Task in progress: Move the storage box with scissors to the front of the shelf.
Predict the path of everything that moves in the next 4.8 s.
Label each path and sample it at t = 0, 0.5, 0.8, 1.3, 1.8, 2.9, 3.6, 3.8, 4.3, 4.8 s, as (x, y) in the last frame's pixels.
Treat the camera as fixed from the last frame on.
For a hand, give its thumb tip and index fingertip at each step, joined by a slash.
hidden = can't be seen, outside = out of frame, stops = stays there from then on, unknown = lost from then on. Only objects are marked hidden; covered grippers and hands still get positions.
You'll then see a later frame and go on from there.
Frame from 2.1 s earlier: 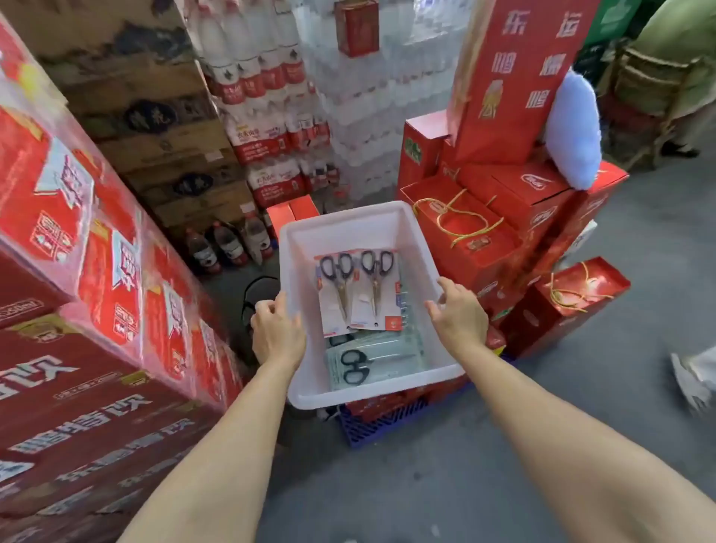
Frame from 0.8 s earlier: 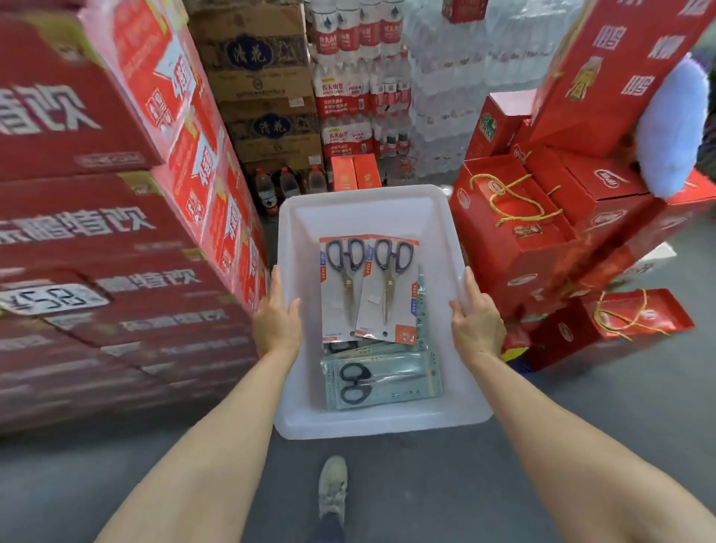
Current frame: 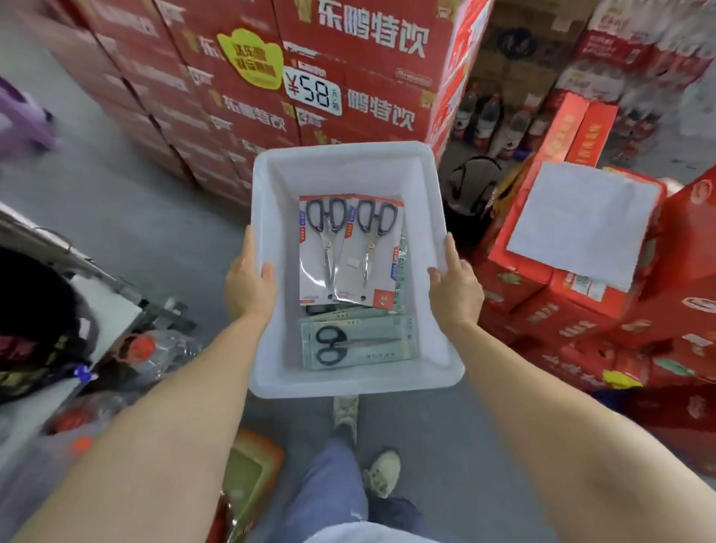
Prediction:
white plastic storage box: (352, 271) (221, 216) (165, 172) (87, 93) outside outside outside outside outside outside
left hand: (265, 262)/(248, 224) (141, 252)/(105, 225) (96, 218)/(56, 195) (32, 149)/outside outside outside outside outside outside outside
right hand: (434, 266)/(452, 231) (308, 193)/(308, 156) (255, 149)/(251, 115) (167, 82)/(158, 53) (68, 40)/(58, 14) outside outside outside outside outside

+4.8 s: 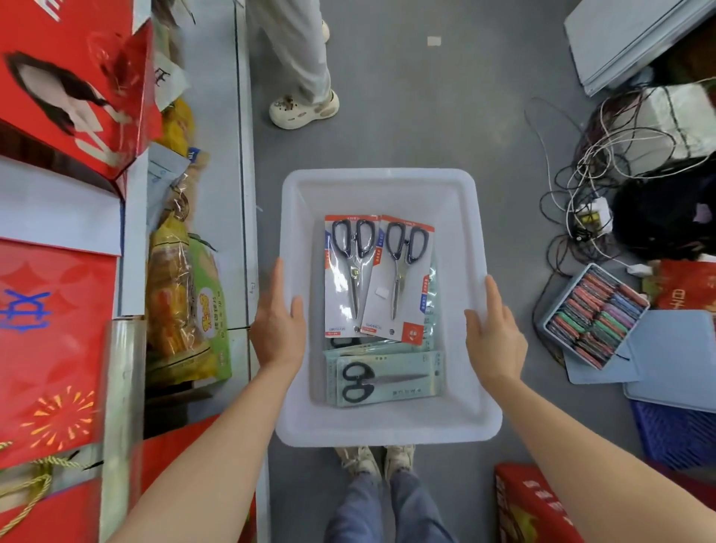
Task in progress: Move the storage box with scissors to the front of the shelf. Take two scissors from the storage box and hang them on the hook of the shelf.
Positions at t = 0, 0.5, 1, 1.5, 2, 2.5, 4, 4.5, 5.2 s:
scissors in red and white pack: (351, 275) (351, 275) (344, 272) (420, 278) (539, 270) (530, 308) hidden hidden hidden
scissors in red and white pack: (398, 280) (398, 280) (398, 280) (398, 280) (388, 292) (373, 286) outside hidden hidden
left hand: (295, 295)/(276, 260) (343, 297)/(335, 265) (315, 281)/(320, 283) (404, 221)/(409, 217) (408, 288)/(438, 297) (398, 272)/(427, 273) unknown
right hand: (473, 310)/(492, 278) (440, 316)/(415, 284) (423, 296)/(416, 271) (422, 250)/(408, 221) (559, 270)/(567, 244) (553, 305)/(561, 281) unknown

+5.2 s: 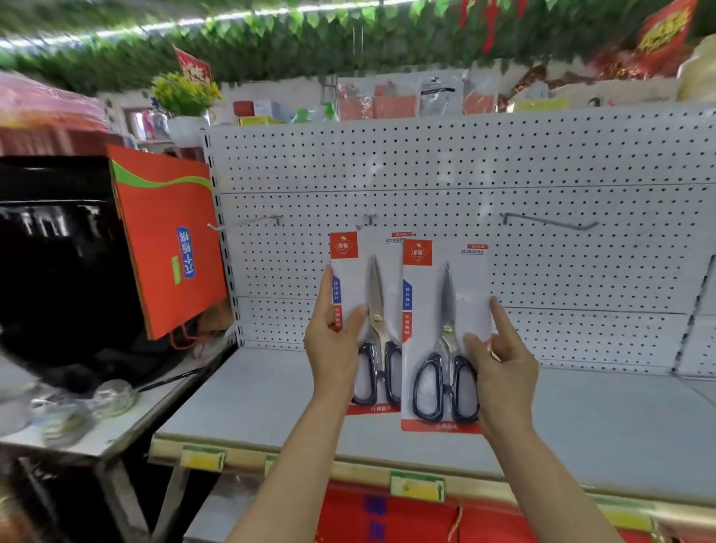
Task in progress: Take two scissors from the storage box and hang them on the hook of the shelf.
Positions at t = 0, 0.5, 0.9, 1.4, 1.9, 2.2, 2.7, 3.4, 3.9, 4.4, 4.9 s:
scissors in red and white pack: (446, 335) (413, 319) (416, 317) (409, 309) (369, 304) (356, 299) (363, 290) (359, 281) stops
scissors in red and white pack: (374, 322) (354, 302) (361, 293) (360, 297) hidden hidden hidden hidden hidden hidden hidden
left hand: (362, 305)/(327, 264) (341, 283)/(312, 248) (348, 278)/(318, 242) (353, 283)/(326, 252) (332, 266)/(328, 254) (352, 233)/(340, 203) (362, 251)/(352, 220) (349, 283)/(337, 250) (494, 388)/(492, 349) outside outside
right hand: (467, 336)/(492, 298) (429, 316)/(453, 280) (431, 313)/(457, 278) (425, 305)/(447, 269) (388, 302)/(404, 266) (374, 300)/(392, 266) (381, 296)/(394, 267) (405, 295)/(426, 267) (529, 388)/(556, 360) outside outside

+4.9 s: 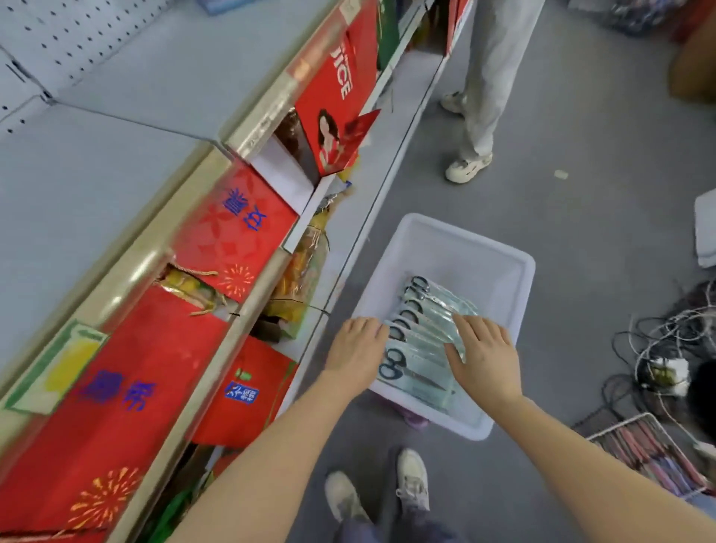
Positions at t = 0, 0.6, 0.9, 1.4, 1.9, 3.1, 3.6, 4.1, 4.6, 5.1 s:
scissors in pale green pack: (416, 375) (418, 371) (455, 321) (481, 338) (468, 316) hidden hidden hidden hidden hidden
scissors in pale green pack: hidden hidden (418, 364) (412, 367) (412, 290) hidden hidden hidden hidden hidden
left hand: (367, 357)/(375, 337) (407, 362)/(424, 350) (447, 334)/(441, 315) (406, 358)/(420, 347) (413, 295)/(401, 264) unknown
right hand: (454, 348)/(459, 318) (467, 373)/(477, 357) (457, 341)/(480, 321) (490, 347)/(516, 325) (481, 324)/(508, 301) unknown

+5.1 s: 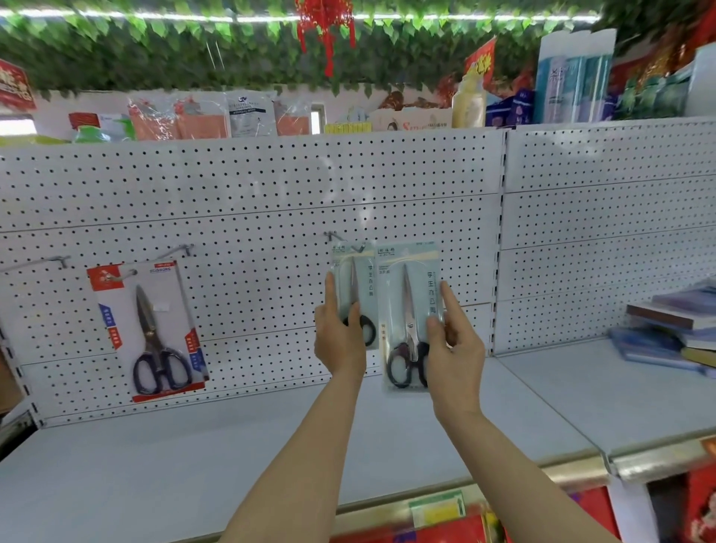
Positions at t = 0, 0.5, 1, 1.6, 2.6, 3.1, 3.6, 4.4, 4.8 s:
scissors in pale green pack: (409, 317) (376, 305) (373, 302) (369, 304) (351, 289) hidden hidden hidden hidden
left hand: (353, 302)/(327, 272) (370, 260)/(349, 229) (371, 261)/(354, 235) (364, 262)/(350, 242) (403, 356)/(395, 320) outside outside outside outside
right hand: (432, 317)/(443, 281) (396, 304)/(400, 271) (393, 303)/(399, 273) (388, 303)/(395, 275) (437, 359)/(451, 330) outside outside outside outside

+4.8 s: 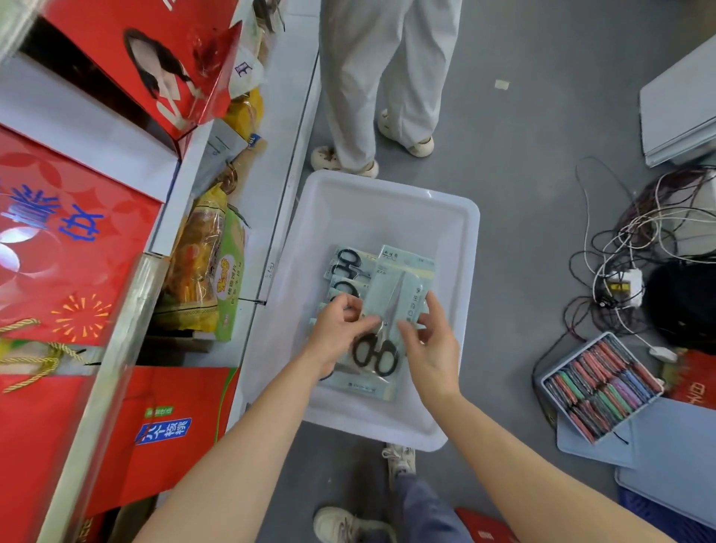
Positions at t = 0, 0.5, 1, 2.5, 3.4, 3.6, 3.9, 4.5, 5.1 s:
scissors in pale green pack: (393, 312) (419, 324) (378, 303) hidden hidden hidden hidden hidden hidden
scissors in pale green pack: (358, 378) (353, 372) (290, 306) hidden hidden hidden hidden hidden hidden
left hand: (380, 318)/(368, 310) (342, 360)/(359, 347) (291, 299)/(264, 272) unknown
right hand: (405, 320)/(425, 285) (437, 322)/(454, 284) (397, 294)/(406, 252) unknown

